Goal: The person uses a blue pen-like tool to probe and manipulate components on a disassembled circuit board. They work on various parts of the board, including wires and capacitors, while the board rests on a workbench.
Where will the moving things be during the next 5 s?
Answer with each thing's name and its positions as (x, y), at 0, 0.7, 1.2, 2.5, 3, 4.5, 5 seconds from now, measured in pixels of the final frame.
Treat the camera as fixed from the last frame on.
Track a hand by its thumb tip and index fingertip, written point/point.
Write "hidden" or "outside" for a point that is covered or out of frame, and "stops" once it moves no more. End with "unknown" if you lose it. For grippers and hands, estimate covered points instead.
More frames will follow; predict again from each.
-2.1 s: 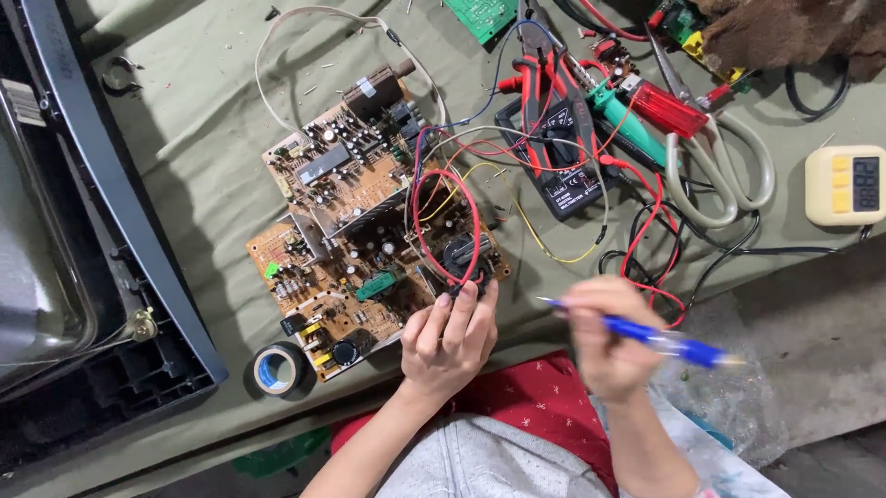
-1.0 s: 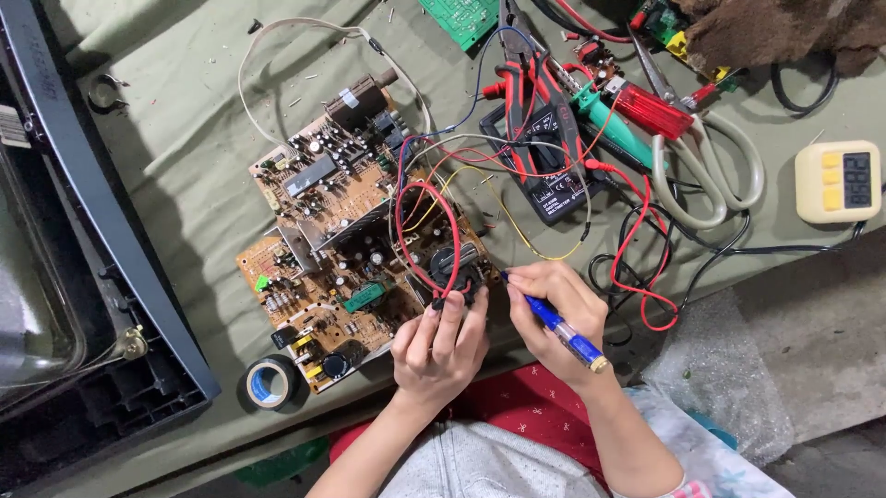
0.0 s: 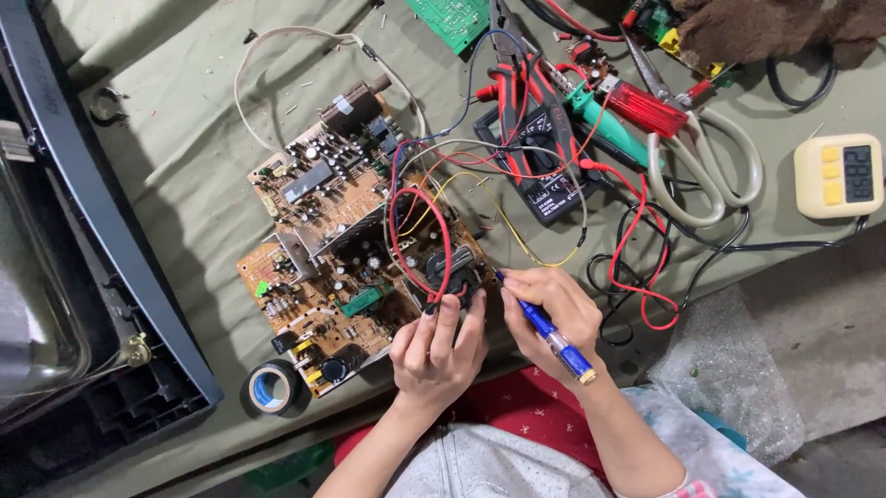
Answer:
blue pen-like tester screwdriver: (544, 326) (545, 330) (551, 337) (533, 341) (534, 340) (522, 353) (525, 358)
right hand: (506, 291)/(510, 291) (497, 292)/(504, 293) (504, 302)/(511, 304) (497, 308)/(499, 301) (495, 306)/(500, 299) (494, 322)/(496, 302) (494, 306)/(493, 302)

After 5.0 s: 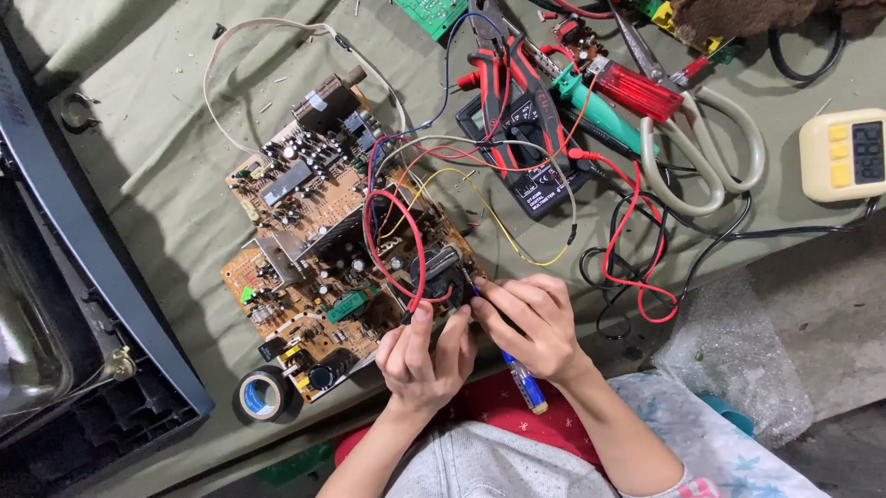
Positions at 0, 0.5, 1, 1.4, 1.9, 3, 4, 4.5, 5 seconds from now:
blue pen-like tester screwdriver: (512, 362) (515, 351) (508, 353) (514, 350) (539, 352) (544, 316) (534, 357) stops
left hand: (467, 327)/(461, 310) (457, 324)/(463, 307) (460, 321)/(462, 313) (456, 323)/(464, 314) (463, 325)/(471, 307) (458, 328)/(469, 291) (472, 334)/(466, 313) (466, 327)/(471, 299) (473, 314)/(472, 274)
right hand: (479, 309)/(479, 305) (484, 310)/(478, 297) (474, 314)/(466, 304) (475, 310)/(465, 303) (499, 322)/(489, 323) (511, 309)/(504, 294) (519, 355)/(500, 327) stops

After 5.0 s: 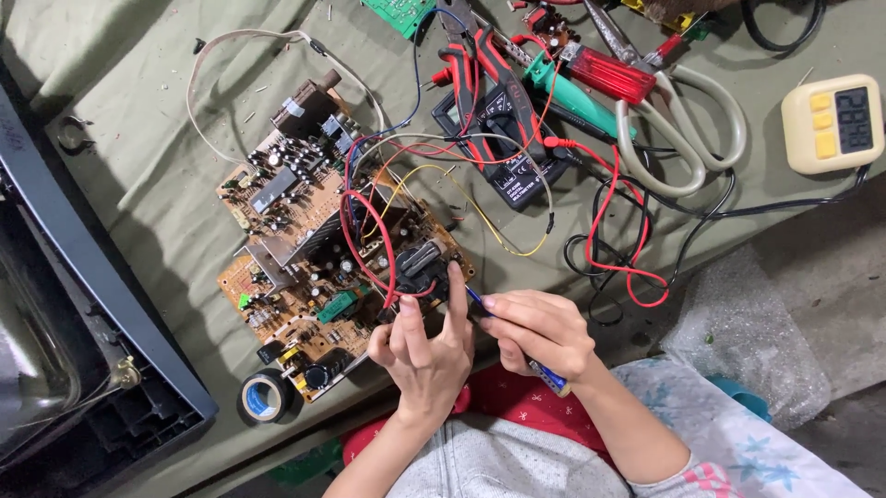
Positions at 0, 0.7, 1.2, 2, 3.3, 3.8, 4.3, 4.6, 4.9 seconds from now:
blue pen-like tester screwdriver: (522, 349) (519, 349) (521, 351) (508, 338) (520, 339) (515, 339) (518, 343) (530, 329) (514, 326)
left hand: (458, 309)/(455, 269) (452, 297)/(453, 267) (437, 301)/(455, 269) (437, 315)/(433, 309) (434, 316)/(441, 300) (434, 311)/(433, 305) (437, 314)/(434, 305) (434, 318)/(438, 312) (448, 316)/(438, 310)
right hand: (504, 342)/(485, 321) (497, 350)/(486, 320) (499, 350)/(488, 323) (494, 343)/(479, 316) (511, 336)/(492, 319) (504, 336)/(489, 319) (507, 336)/(488, 319) (516, 304)/(491, 308) (476, 307)/(477, 301)

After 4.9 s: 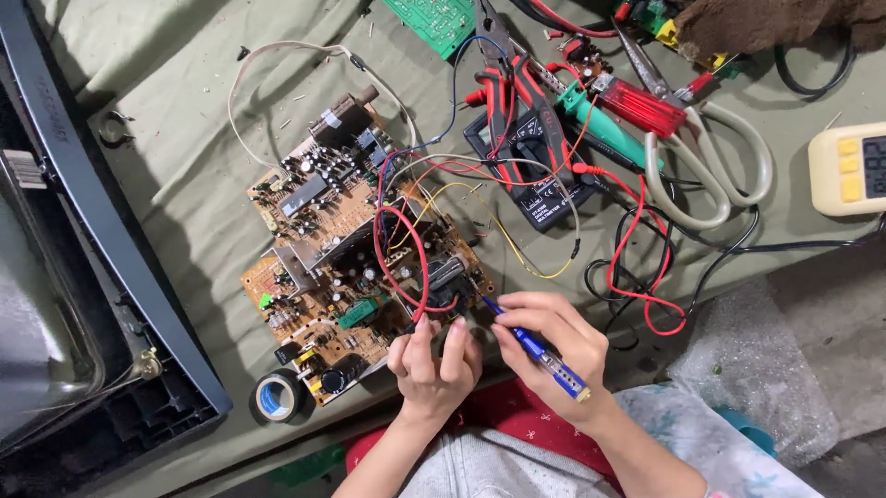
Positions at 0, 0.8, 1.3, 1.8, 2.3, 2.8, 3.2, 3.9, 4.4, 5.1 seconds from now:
blue pen-like tester screwdriver: (534, 347) (523, 356) (533, 326) (531, 310) (556, 326) (529, 353) (527, 354) (532, 347) (525, 347) (534, 333)
left hand: (465, 332)/(457, 325) (459, 330)/(451, 318) (466, 341)/(455, 321) (459, 337)/(455, 326) (455, 331)/(454, 329) (461, 333)/(455, 327) (462, 334)/(455, 324) (459, 329)/(460, 320) (459, 303)/(480, 287) (421, 322)/(480, 285)
right hand: (497, 326)/(499, 320) (488, 324)/(485, 313) (493, 298)/(491, 288) (492, 279)/(490, 270) (509, 288)/(509, 285) (491, 316)/(490, 311) (488, 317)/(488, 314) (490, 316)/(489, 305) (497, 323)/(488, 304) (498, 303)/(496, 295)

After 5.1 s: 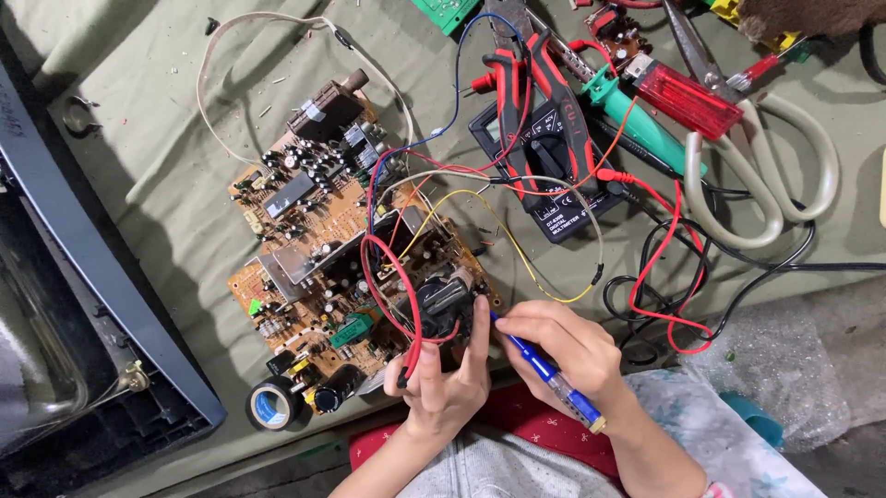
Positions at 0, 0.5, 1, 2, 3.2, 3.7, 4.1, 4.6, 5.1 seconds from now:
blue pen-like tester screwdriver: (544, 371) (535, 379) (529, 376) (526, 434) (443, 451) (445, 454) (453, 447) (454, 448) (463, 439)
left hand: (418, 345)/(484, 307) (466, 359)/(466, 345) (469, 357)/(467, 335) (433, 415)/(421, 407) (295, 443)/(270, 441) (323, 432)/(288, 420) (354, 413)/(337, 400) (353, 404)/(348, 399) (354, 400)/(349, 389)
right hand: (504, 333)/(502, 324) (500, 342)/(503, 339) (498, 338)/(502, 336) (484, 389)/(494, 398) (409, 395)/(417, 408) (409, 402)/(417, 408) (417, 400)/(421, 405) (414, 412)/(419, 412) (431, 393)/(421, 397)

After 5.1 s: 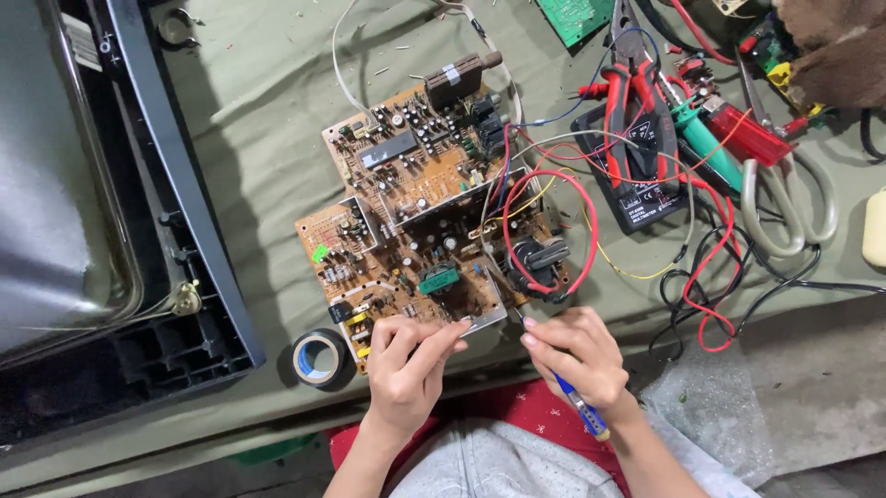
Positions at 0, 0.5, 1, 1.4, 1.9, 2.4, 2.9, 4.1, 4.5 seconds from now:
blue pen-like tester screwdriver: (562, 379) (571, 378) (507, 419) (512, 384) (465, 357) (473, 352) (423, 353) (442, 349) (433, 351)
left hand: (457, 336)/(461, 321) (450, 346)/(445, 320) (384, 371)/(381, 343) (378, 365)/(375, 343) (376, 367)/(367, 341) (398, 349)/(367, 330) (392, 349)/(366, 329) (397, 346)/(370, 329) (399, 349)/(374, 329)
right hand: (525, 340)/(526, 337) (529, 339)/(534, 339) (460, 392)/(472, 392) (470, 376)/(482, 345) (444, 364)/(439, 331) (439, 357)/(443, 335) (394, 337)/(395, 326) (408, 354)/(418, 336) (403, 351)/(408, 337)

